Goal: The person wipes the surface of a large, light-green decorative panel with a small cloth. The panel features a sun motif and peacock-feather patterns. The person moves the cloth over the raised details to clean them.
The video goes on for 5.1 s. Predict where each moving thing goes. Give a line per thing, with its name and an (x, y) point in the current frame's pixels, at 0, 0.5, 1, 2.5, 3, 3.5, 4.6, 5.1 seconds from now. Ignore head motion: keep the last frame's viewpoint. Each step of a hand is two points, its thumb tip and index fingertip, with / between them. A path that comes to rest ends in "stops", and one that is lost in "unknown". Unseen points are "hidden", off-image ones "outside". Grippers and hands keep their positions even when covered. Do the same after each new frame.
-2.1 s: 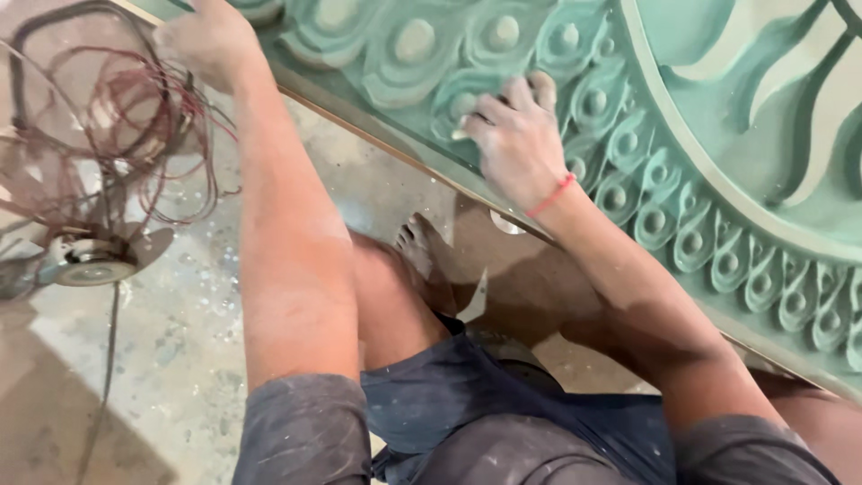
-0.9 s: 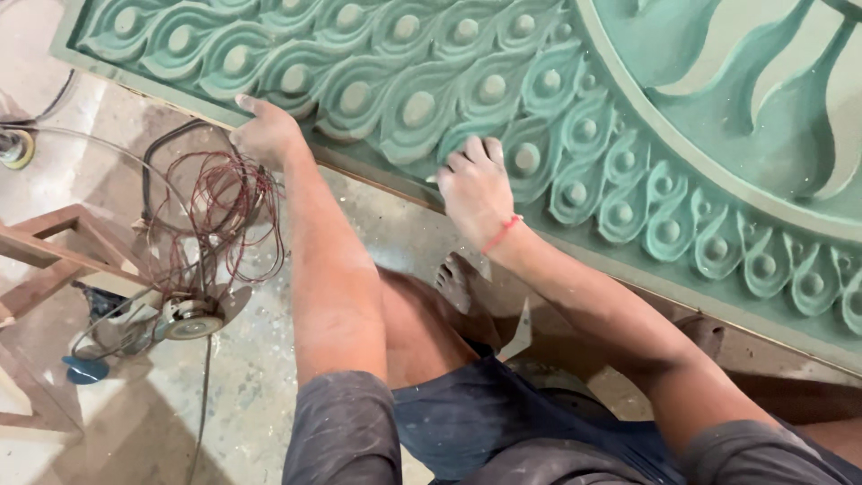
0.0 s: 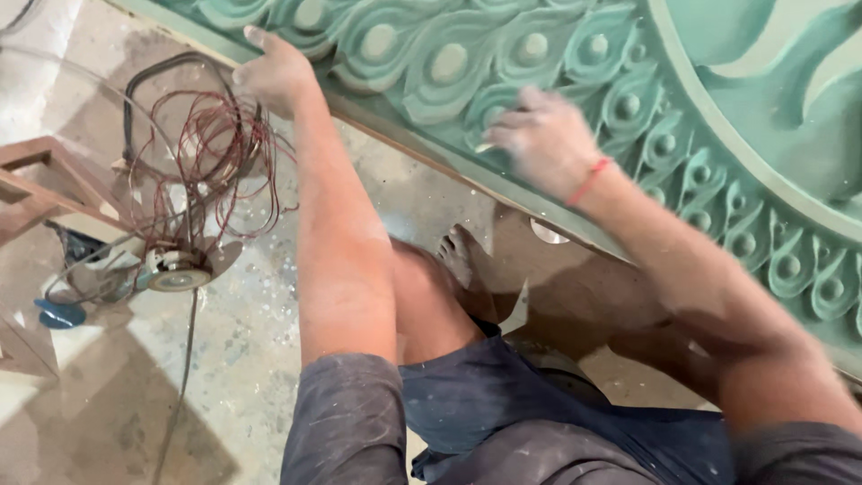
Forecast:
small pale cloth: (488, 144) (474, 145) (516, 136) (490, 151) (461, 141) (461, 133) (496, 137) (490, 142)
left hand: (246, 26)/(246, 73) (247, 25)/(249, 72) (256, 29)/(246, 74) (263, 43)/(244, 74) unknown
right hand: (507, 139)/(492, 135) (497, 141)/(482, 138) (541, 120)/(524, 125) (479, 152)/(494, 138) (451, 144)/(472, 140) (455, 136)/(470, 132) (503, 139)/(509, 130) (493, 147)/(493, 141)

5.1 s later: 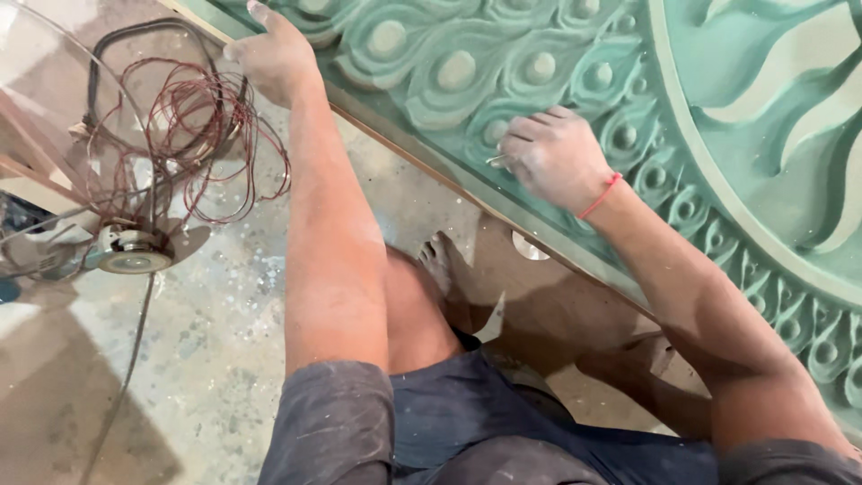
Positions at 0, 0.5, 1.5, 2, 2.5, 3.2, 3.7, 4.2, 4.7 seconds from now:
small pale cloth: (500, 160) (490, 172) (512, 168) (582, 120) (635, 149) (529, 155) (496, 164) (497, 170) (518, 159)
left hand: (251, 4)/(242, 52) (262, 3)/(233, 55) (273, 22)/(242, 51) (271, 19)/(246, 52) outside/(239, 54) (286, 23)/(256, 44) (283, 22)/(257, 41) (269, 15)/(243, 50) (275, 20)/(245, 46)
right hand: (502, 166)/(503, 159) (504, 167)/(502, 161) (515, 171)/(508, 158) (572, 130)/(575, 110) (689, 120)/(637, 93) (541, 157)/(538, 141) (496, 169)/(505, 157) (495, 168)/(504, 162) (530, 157)/(519, 149)

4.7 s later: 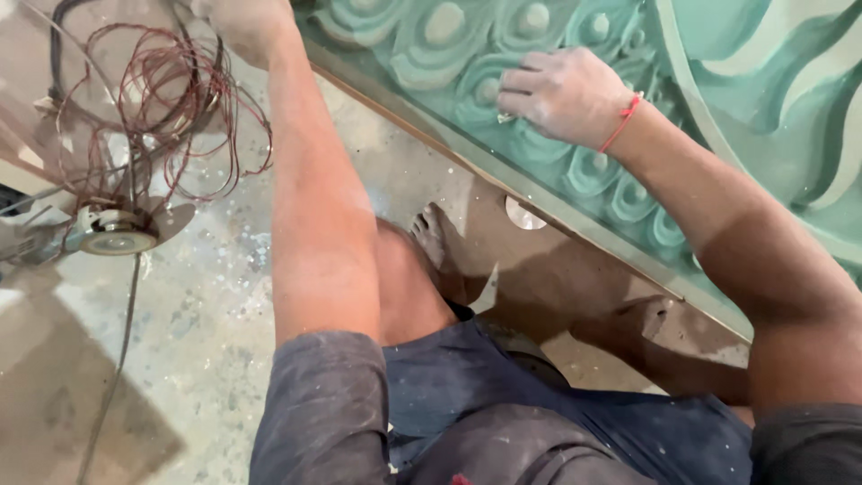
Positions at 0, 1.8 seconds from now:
small pale cloth: (505, 116) (468, 124)
left hand: outside outside/(231, 2)
right hand: (518, 113)/(507, 105) (477, 119)/(482, 114)

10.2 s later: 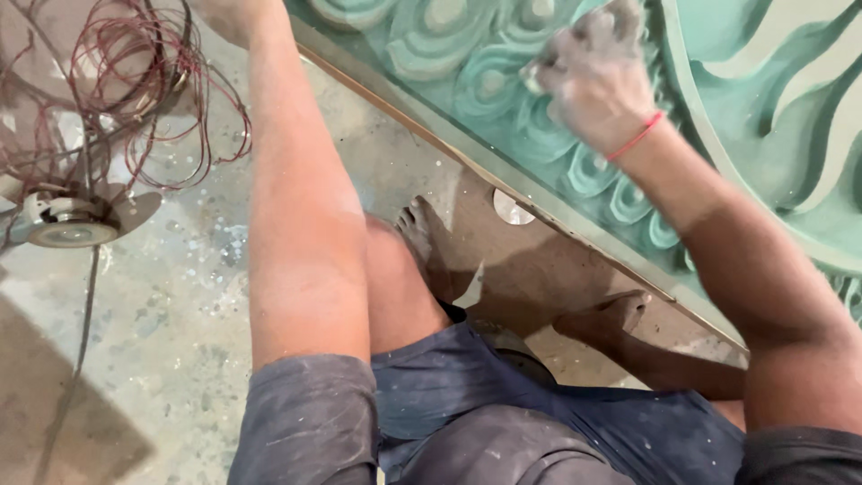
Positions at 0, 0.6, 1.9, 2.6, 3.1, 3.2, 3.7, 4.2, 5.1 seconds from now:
small pale cloth: (536, 79) (514, 91) (478, 94) (556, 45) (512, 54) (529, 57) (496, 56) (480, 71) (501, 100)
right hand: (554, 79)/(548, 77) (542, 88)/(524, 83) (494, 95)/(485, 87) (569, 56)/(554, 52) (525, 55)/(522, 44) (529, 55)/(525, 45) (514, 57)/(495, 57) (500, 71)/(483, 71) (507, 99)/(507, 94)

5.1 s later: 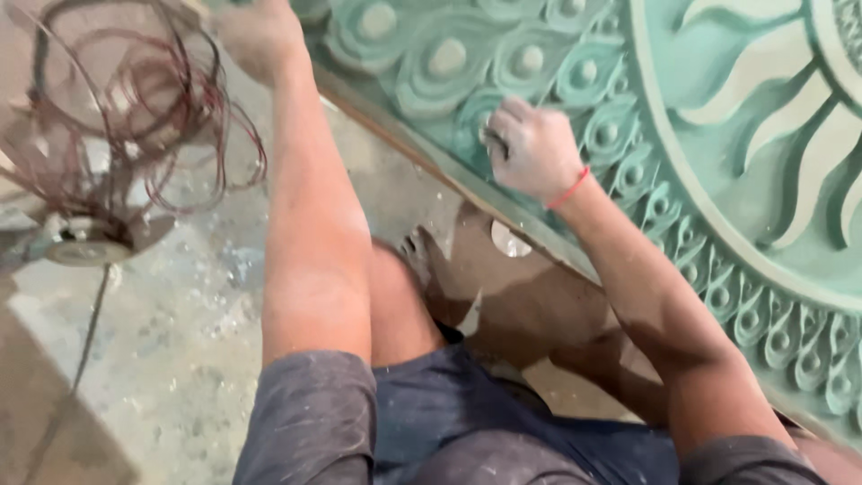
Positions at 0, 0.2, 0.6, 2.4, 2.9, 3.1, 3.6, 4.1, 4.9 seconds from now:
small pale cloth: (490, 137) (484, 123) (481, 129) hidden hidden hidden (484, 109) (485, 109) (542, 71)
right hand: (495, 137)/(495, 132) (478, 131)/(485, 125) (482, 126)/(485, 119) (473, 98)/(482, 74) (476, 97)/(483, 84) (462, 114)/(466, 89) (484, 130)/(486, 116) (478, 113)/(482, 107) (535, 56)/(545, 50)

